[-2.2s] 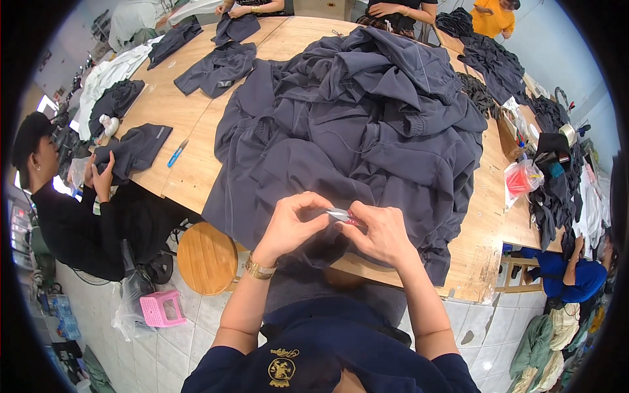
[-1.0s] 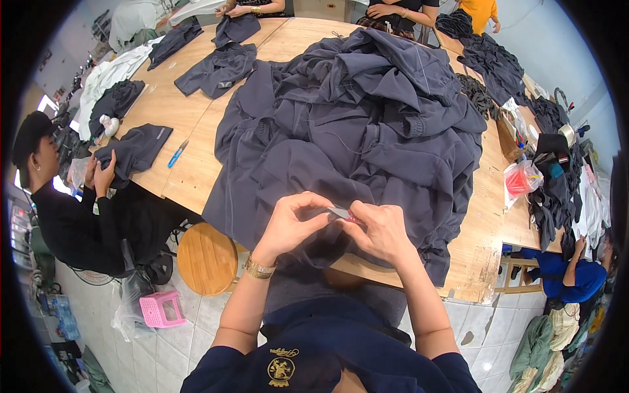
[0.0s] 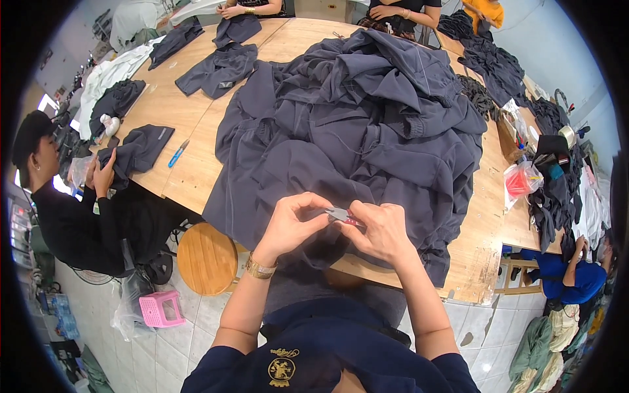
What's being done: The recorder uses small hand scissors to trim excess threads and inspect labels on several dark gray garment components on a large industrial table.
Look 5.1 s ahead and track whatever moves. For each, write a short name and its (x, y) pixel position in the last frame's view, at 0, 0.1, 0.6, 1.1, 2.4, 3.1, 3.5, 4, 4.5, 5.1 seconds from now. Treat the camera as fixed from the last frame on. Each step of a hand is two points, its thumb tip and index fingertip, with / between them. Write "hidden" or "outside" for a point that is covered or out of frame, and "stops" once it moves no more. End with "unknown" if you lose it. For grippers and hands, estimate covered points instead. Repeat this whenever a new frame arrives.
red-handled thread snips: (346, 218) (347, 217) (355, 214) (361, 203) (369, 242) (361, 243) (360, 241) (360, 237) (368, 232) (378, 231)
dark gray garment: (305, 196) (305, 196) (306, 193) (310, 201) (314, 217) (316, 214) (315, 214) stops
left hand: (327, 218)/(331, 210) (328, 218)/(331, 211) (322, 215)/(327, 203) (323, 218)/(326, 199) (348, 234)/(355, 230) (351, 240)/(356, 233) (351, 241)/(355, 235) (351, 239)/(355, 232) (343, 229)/(348, 224) (340, 227)/(338, 212)
right hand: (340, 225)/(360, 223) (341, 225)/(361, 221) (345, 222)/(364, 217) (338, 212)/(343, 206) (367, 244)/(374, 252) (357, 249)/(369, 250) (356, 245)/(366, 250) (356, 242)/(364, 249) (366, 236)/(368, 247) (371, 233)/(370, 245)

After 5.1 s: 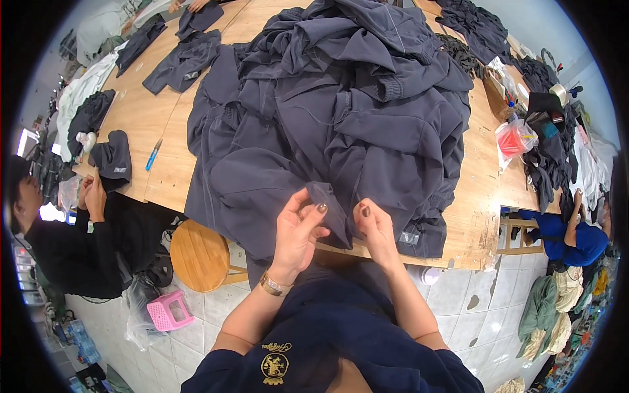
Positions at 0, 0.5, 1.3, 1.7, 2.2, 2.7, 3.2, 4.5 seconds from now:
red-handled thread snips: (363, 206) (351, 210) (344, 194) (334, 197) (333, 200) stops
dark gray garment: (289, 192) (286, 182) (280, 179) stops
left hand: (319, 207)/(316, 190) (296, 190)/(296, 178) (300, 192)/(296, 182) (308, 196)/(298, 181) (309, 195)/(301, 180) (310, 197)/(301, 182) (312, 197)/(303, 181) (317, 200)/(306, 183)
right hand: (355, 210)/(356, 222) (331, 222)/(338, 213) (346, 200)/(351, 200) (329, 205)/(343, 202) (329, 207)/(341, 204) (332, 207)/(341, 206) (332, 207)/(340, 205) (334, 208)/(344, 208)

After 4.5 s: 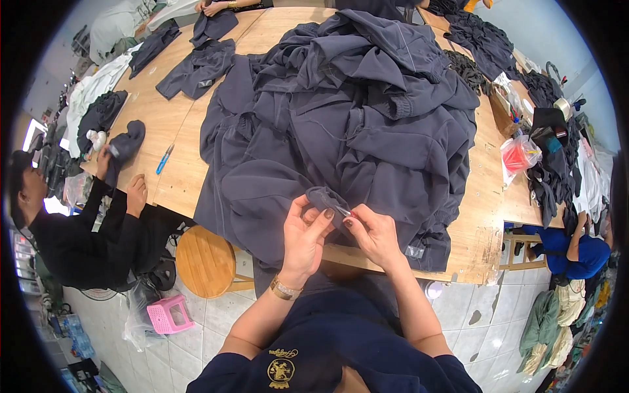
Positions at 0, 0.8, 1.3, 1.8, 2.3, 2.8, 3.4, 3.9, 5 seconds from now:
left hand: (328, 212)/(317, 195) (332, 215)/(321, 197) (323, 208)/(325, 201) (319, 208)/(319, 200) (319, 209)/(321, 198) (320, 208)/(320, 200) (323, 209)/(324, 199) (324, 211)/(326, 202) (328, 213)/(328, 204)

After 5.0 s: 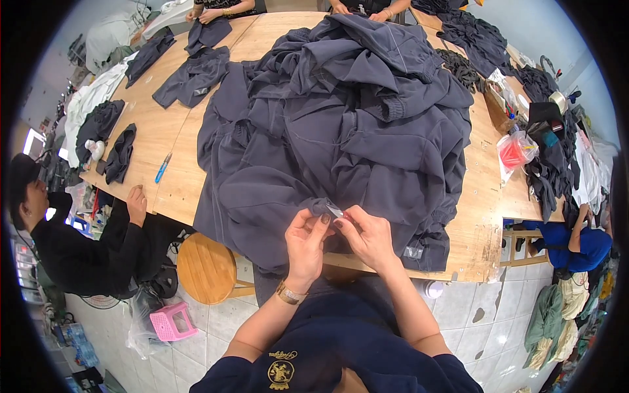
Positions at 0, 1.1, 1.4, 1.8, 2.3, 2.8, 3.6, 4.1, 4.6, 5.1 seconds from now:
red-handled thread snips: (339, 214) (357, 206) (355, 212) (372, 205) (334, 232) (382, 212) (392, 204) (431, 213) (324, 237) (363, 219)
dark gray garment: (288, 199) (288, 198) (288, 200) (291, 216) (281, 223) (292, 220) (295, 220) (289, 221) (272, 219) (276, 224)
left hand: (324, 217)/(324, 208) (315, 212)/(317, 202) (315, 215)/(319, 204) (282, 216)/(296, 211) (257, 211)/(269, 203) (264, 218)/(273, 208) (256, 209)/(266, 219) (306, 258)/(307, 243) (234, 228)/(229, 227) (205, 182)/(198, 181)
right hand: (337, 221)/(347, 221) (350, 213)/(354, 214) (339, 213)/(346, 208) (345, 209)/(364, 218) (316, 251)/(338, 238) (359, 222)/(371, 223) (365, 215)/(379, 215) (416, 214)/(425, 219) (329, 244)/(334, 233) (354, 222)/(365, 218)

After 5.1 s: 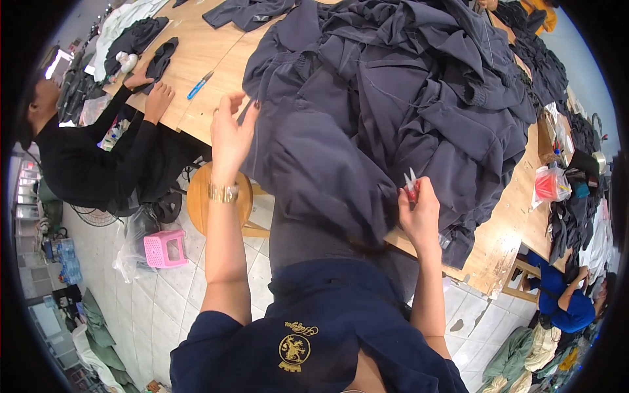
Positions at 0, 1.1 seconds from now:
red-handled thread snips: (412, 190) (409, 214)
left hand: (254, 101)/(244, 100) (287, 138)/(287, 142)
right hand: (402, 190)/(415, 190) (382, 205)/(404, 205)

